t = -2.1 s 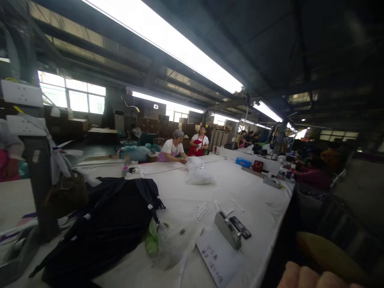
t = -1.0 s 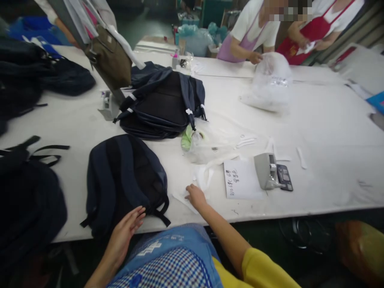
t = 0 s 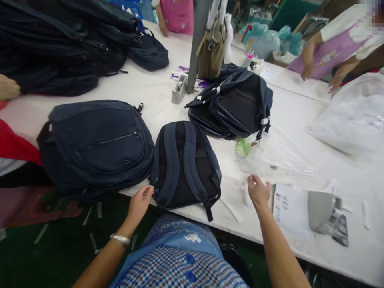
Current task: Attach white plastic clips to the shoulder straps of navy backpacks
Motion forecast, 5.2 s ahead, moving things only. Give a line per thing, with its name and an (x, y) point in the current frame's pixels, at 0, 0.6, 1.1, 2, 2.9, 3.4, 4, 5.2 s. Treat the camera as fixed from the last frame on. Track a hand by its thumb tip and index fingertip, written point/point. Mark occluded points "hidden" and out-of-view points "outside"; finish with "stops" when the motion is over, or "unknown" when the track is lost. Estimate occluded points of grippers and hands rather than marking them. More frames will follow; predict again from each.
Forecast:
white plastic clip: (247, 192) (179, 206) (180, 201) (157, 191) (150, 183) (152, 185) (155, 184) (155, 187)
left hand: (153, 188)/(154, 188) (167, 188)/(167, 187) (163, 185)/(166, 185) (156, 183)/(158, 182) (158, 187)/(160, 186) (157, 186)/(158, 184) (151, 185)/(154, 182) (150, 188)/(154, 185)
right hand: (254, 176)/(253, 175) (173, 193)/(175, 195) (178, 193)/(178, 194) (157, 192)/(157, 195) (158, 189)/(158, 190) (164, 192)/(160, 191) (159, 186)/(159, 186) (157, 186)/(157, 190)

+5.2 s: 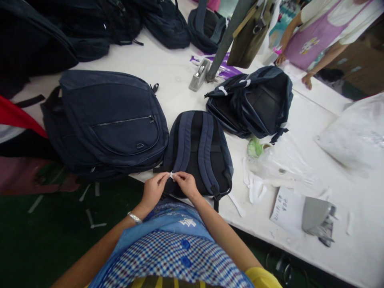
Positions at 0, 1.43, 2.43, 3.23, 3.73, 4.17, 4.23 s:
white plastic clip: (171, 175) (170, 172) (176, 178) (175, 177) (195, 175) (177, 177) (178, 178)
right hand: (174, 175)/(171, 178) (175, 178)/(172, 177) (178, 182)/(176, 181) (178, 183)/(177, 178) (194, 181)/(193, 179) (173, 179)/(175, 184) (174, 182)/(177, 188)

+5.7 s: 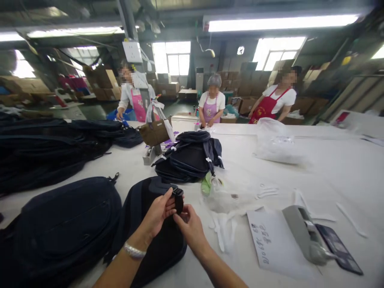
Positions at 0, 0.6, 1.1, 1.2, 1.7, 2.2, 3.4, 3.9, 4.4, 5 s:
navy backpack: (147, 228) (155, 236) (160, 234) (158, 231) (159, 225) (150, 221) (148, 225) (151, 225) stops
left hand: (173, 190)/(180, 193) (165, 181)/(169, 182) (160, 184)/(164, 186) (160, 186)/(165, 188) (163, 194)/(168, 194) (179, 236)/(182, 239) (173, 239)/(172, 236) (171, 241)/(170, 239) (169, 245)/(170, 242) (171, 246)/(171, 244)
right hand: (173, 216)/(177, 213) (188, 230)/(189, 245) (190, 247)/(189, 257) (186, 244)/(184, 240) (170, 216)/(167, 212) (176, 217)/(173, 217) (176, 247)/(176, 244) (197, 249)/(196, 251) (206, 256)/(205, 257) (214, 233)/(216, 232)

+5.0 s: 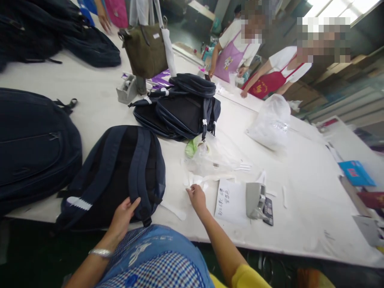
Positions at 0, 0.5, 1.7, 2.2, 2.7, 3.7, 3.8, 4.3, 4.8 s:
navy backpack: (119, 178) (116, 182) (112, 183) (109, 177) (111, 179) (114, 184) stops
white plastic clip: (196, 184) (195, 184) (154, 208) (138, 211) (121, 214) (113, 219) (113, 219) (122, 215) (127, 201)
left hand: (142, 198)/(142, 195) (135, 205)/(137, 200) (135, 207)/(139, 202) (138, 206)/(137, 203) unknown
right hand: (187, 190)/(189, 190) (190, 192)/(189, 193) (150, 211)/(150, 216) unknown

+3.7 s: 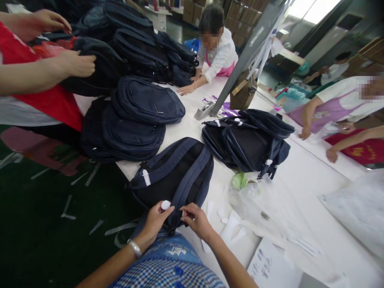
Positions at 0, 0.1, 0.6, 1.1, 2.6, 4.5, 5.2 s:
white plastic clip: (167, 206) (167, 206) (173, 206) (180, 197) (172, 200) (181, 203) (176, 205)
left hand: (174, 206)/(171, 204) (173, 206)/(171, 204) (174, 206)/(172, 204) (177, 195)/(179, 193) (172, 201)/(171, 197) (175, 202)/(172, 198) (170, 205)/(170, 200)
right hand: (182, 218)/(180, 211) (180, 218)/(179, 215) (181, 206)/(178, 208) (192, 199)/(188, 198) (176, 202)/(175, 201) (179, 204)/(178, 203) (180, 204)/(179, 207)

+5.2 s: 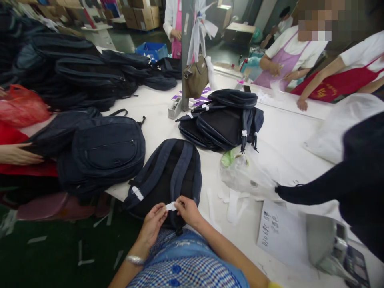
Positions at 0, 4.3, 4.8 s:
navy backpack: (168, 180) (215, 94) (213, 108)
white plastic clip: (170, 206) (229, 123) (229, 123)
left hand: (166, 208)/(164, 204) (169, 61)/(164, 46) (91, 156)/(75, 152)
right hand: (175, 203)/(174, 207) (256, 117)/(273, 118) unknown

